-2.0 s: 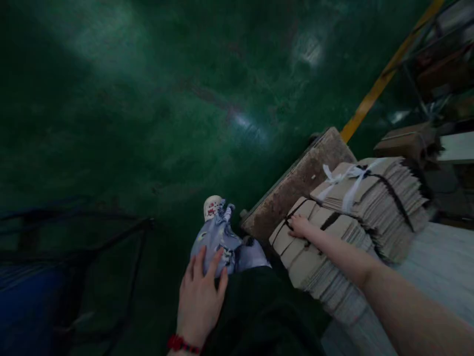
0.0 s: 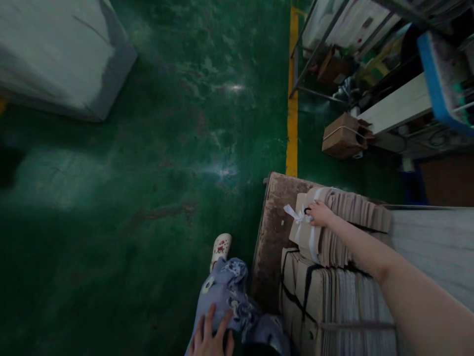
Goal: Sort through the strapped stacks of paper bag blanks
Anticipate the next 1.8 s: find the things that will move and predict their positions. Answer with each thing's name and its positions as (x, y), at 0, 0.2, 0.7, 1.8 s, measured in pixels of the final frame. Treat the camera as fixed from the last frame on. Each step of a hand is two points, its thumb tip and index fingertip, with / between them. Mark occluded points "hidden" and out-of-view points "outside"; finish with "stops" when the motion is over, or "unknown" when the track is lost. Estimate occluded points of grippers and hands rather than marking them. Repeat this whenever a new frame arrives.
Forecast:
right hand: (311, 223)/(308, 217) (319, 221)/(316, 219) (326, 220)/(325, 221) (323, 220)/(327, 213)

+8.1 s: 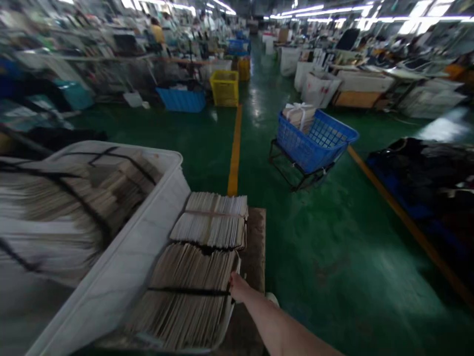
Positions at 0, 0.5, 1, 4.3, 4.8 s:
brown paper bag blank bundle with black strap and white ribbon: (189, 297) (195, 295) (200, 294) (196, 286) (197, 287)

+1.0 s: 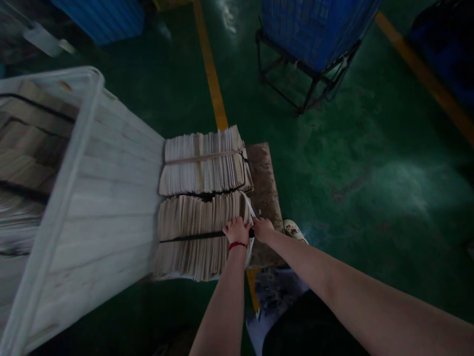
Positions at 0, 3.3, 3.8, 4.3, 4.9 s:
brown paper bag blank bundle with black strap and white ribbon: (204, 237) (194, 232) (198, 232) (197, 232) (199, 237)
left hand: (247, 224)/(244, 223) (241, 196)/(237, 190) unknown

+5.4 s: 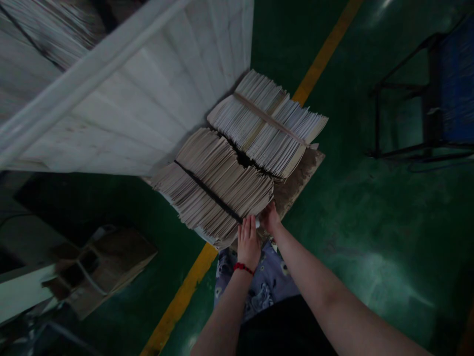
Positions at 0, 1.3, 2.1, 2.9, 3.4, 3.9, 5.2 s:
left hand: (253, 236)/(253, 216) (268, 229)/(268, 213) (267, 230)/(270, 213) (268, 225)/(269, 213) (268, 225)/(265, 207) stops

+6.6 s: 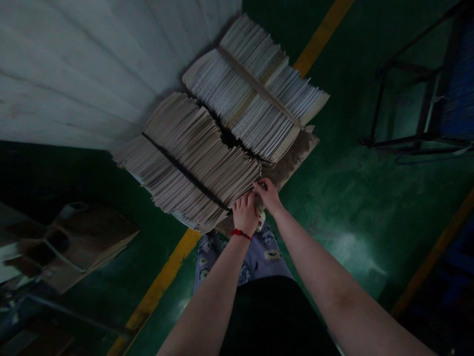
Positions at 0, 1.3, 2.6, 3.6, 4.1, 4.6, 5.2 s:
brown paper bag blank bundle with black strap and white ribbon: (187, 165) (188, 166) (188, 166) (190, 164) (193, 163) stops
left hand: (253, 209)/(254, 193) (254, 207)/(253, 188) (253, 207)/(253, 188) (253, 206)/(252, 183) (253, 204)/(250, 183) (252, 204)/(252, 186) (252, 205)/(253, 187)
right hand: (256, 184)/(258, 185) (257, 180)/(260, 183) (256, 180)/(260, 182) (258, 183)/(264, 171) (257, 184)/(256, 180) (254, 178)/(258, 180) (261, 184)/(261, 177)

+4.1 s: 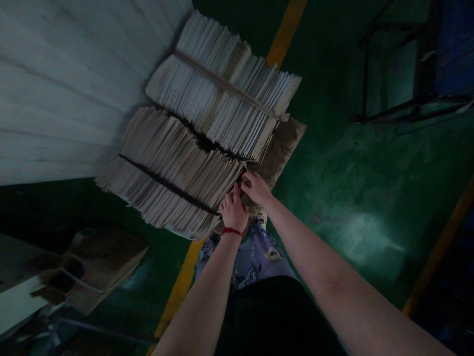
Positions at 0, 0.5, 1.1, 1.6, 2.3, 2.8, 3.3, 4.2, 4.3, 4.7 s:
left hand: (241, 206)/(235, 185) (241, 205)/(238, 187) (241, 206)/(239, 188) (241, 204)/(238, 189) (236, 185)/(235, 183) (240, 194)/(239, 189) (241, 201)/(239, 187) (238, 200)/(240, 188) stops
right hand: (242, 184)/(240, 181) (239, 178)/(243, 180) (246, 183)/(244, 177) (244, 178)/(244, 176) (245, 180)/(243, 176) (242, 175)/(244, 178) (244, 178)/(247, 171) (247, 180)/(240, 173) (245, 181)/(239, 179) (240, 179)/(241, 180)

